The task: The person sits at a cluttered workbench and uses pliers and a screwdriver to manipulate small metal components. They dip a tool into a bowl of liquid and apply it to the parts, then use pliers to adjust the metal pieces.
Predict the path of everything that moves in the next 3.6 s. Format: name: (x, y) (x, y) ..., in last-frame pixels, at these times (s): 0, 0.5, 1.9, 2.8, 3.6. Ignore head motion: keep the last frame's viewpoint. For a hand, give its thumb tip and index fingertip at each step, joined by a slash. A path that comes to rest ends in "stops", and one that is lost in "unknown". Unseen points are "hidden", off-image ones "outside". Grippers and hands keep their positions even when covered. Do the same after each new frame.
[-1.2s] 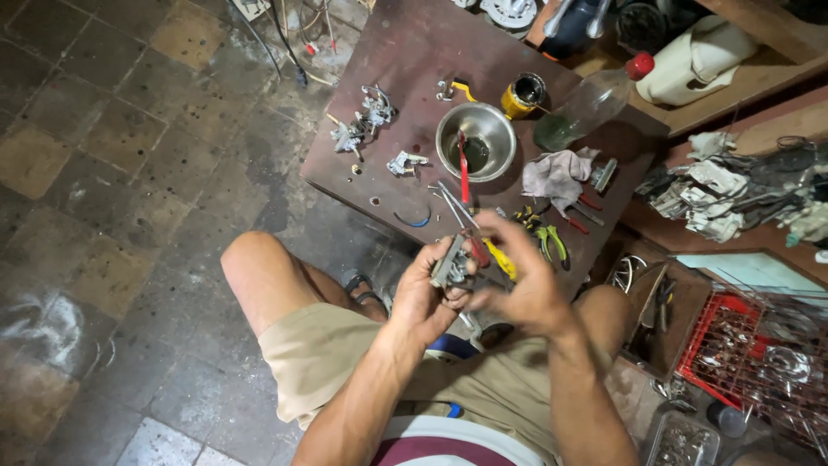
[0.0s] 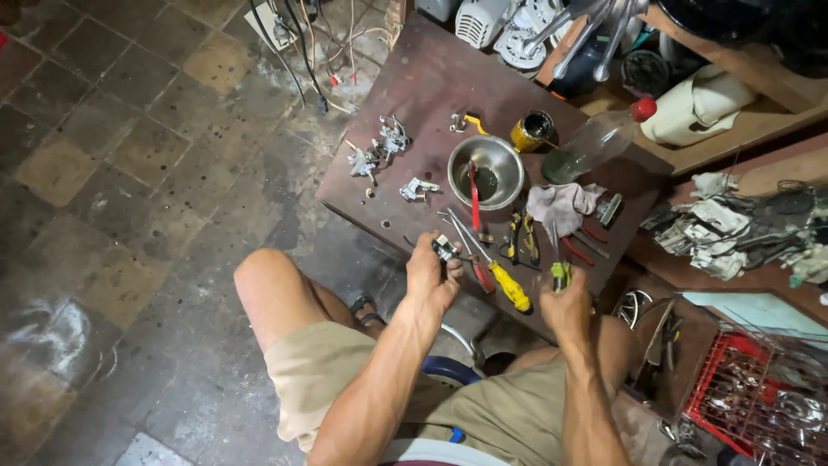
small metal valve part: (445, 250) (471, 260) (459, 257) (460, 261) (396, 268)
green-handled pliers: (559, 268) (504, 268) (563, 270) (559, 267) (555, 285)
left hand: (436, 231)/(445, 242) (466, 239)/(471, 251) (476, 264)/(467, 256) (471, 261)/(464, 256) (395, 262)/(392, 264)
right hand: (547, 284)/(562, 273) (514, 275)/(513, 255) (548, 277)/(569, 278) (548, 272)/(578, 268) (551, 219)/(580, 199)

